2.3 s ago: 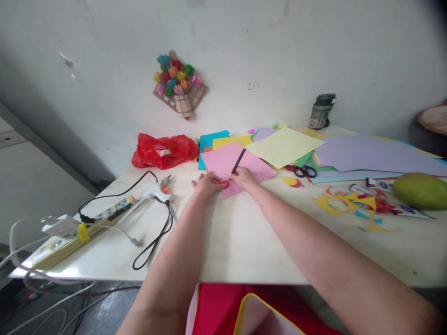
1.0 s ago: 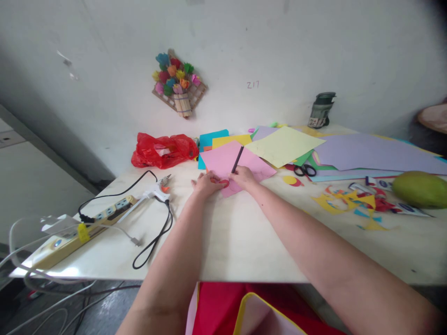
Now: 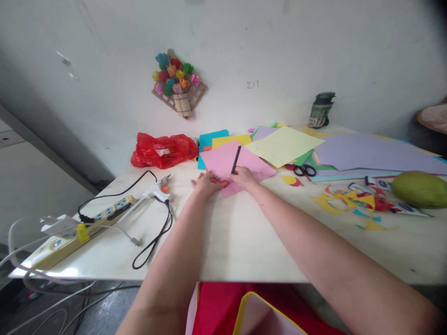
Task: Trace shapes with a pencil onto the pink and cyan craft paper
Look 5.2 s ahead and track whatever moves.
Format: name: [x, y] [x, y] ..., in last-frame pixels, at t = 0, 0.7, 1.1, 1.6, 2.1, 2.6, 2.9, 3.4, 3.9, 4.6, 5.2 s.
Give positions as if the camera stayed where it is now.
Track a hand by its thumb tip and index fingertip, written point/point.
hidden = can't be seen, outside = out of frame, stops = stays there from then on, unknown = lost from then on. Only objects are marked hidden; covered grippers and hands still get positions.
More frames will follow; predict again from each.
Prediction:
black pencil: [235, 162] [233, 163] [232, 164] [231, 164] [230, 165] [229, 165] [230, 165] [228, 165] stops
right hand: [229, 175]/[229, 176] [227, 177]/[229, 178] [225, 177]/[228, 178] [224, 178]/[228, 179] [223, 179]/[228, 180] [221, 181]/[226, 181] [221, 179]/[224, 180] [221, 180]/[223, 180] [217, 181]/[218, 180] stops

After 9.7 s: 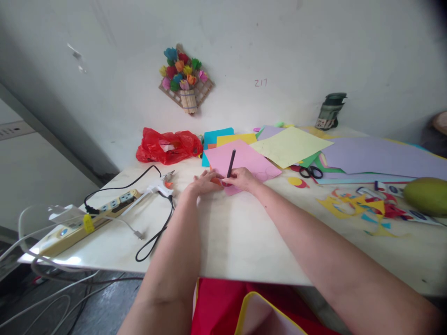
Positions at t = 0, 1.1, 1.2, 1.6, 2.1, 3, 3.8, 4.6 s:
right hand: [224, 181]/[224, 180] [222, 176]/[225, 178] [221, 176]/[225, 177] [221, 176]/[224, 176] [220, 176]/[224, 176] [220, 178]/[226, 181] [226, 170]/[226, 171] [222, 173]/[224, 173]

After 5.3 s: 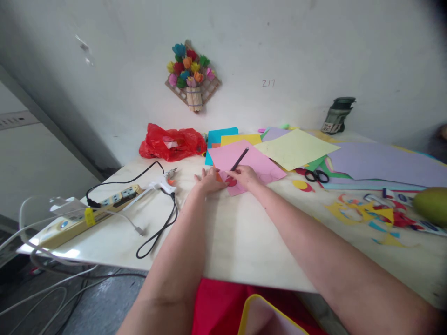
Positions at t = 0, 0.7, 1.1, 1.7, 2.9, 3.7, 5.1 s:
black pencil: [238, 161] [236, 164] [236, 163] [237, 163] [238, 162] [241, 162] [270, 154]
left hand: [231, 184]/[219, 172] [230, 184]/[220, 173] [230, 184]/[220, 172] [231, 184]/[219, 173] [231, 184]/[220, 173] [231, 184]/[220, 173] [234, 166]/[232, 168]
right hand: [227, 172]/[229, 173] [225, 174]/[227, 174] [225, 174]/[227, 174] [225, 174]/[228, 173] [228, 173]/[229, 172] [231, 172]/[232, 173] [255, 157]/[253, 163]

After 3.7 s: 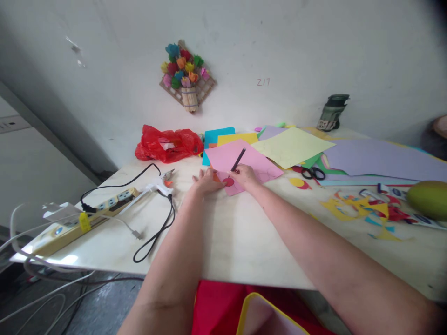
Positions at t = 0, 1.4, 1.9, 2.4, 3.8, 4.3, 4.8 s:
black pencil: [237, 162] [266, 153] [268, 155] hidden [254, 158] stops
red paper circle: [228, 182] [228, 182] [228, 182] [239, 177] stops
left hand: [229, 184]/[217, 173] [231, 166]/[229, 168] [237, 173]/[233, 177] [236, 174]/[231, 177] [236, 176]/[229, 166] [231, 178]/[235, 175] [239, 178]/[234, 178]
right hand: [228, 172]/[229, 173] [252, 156]/[250, 162] [252, 159]/[250, 164] unknown

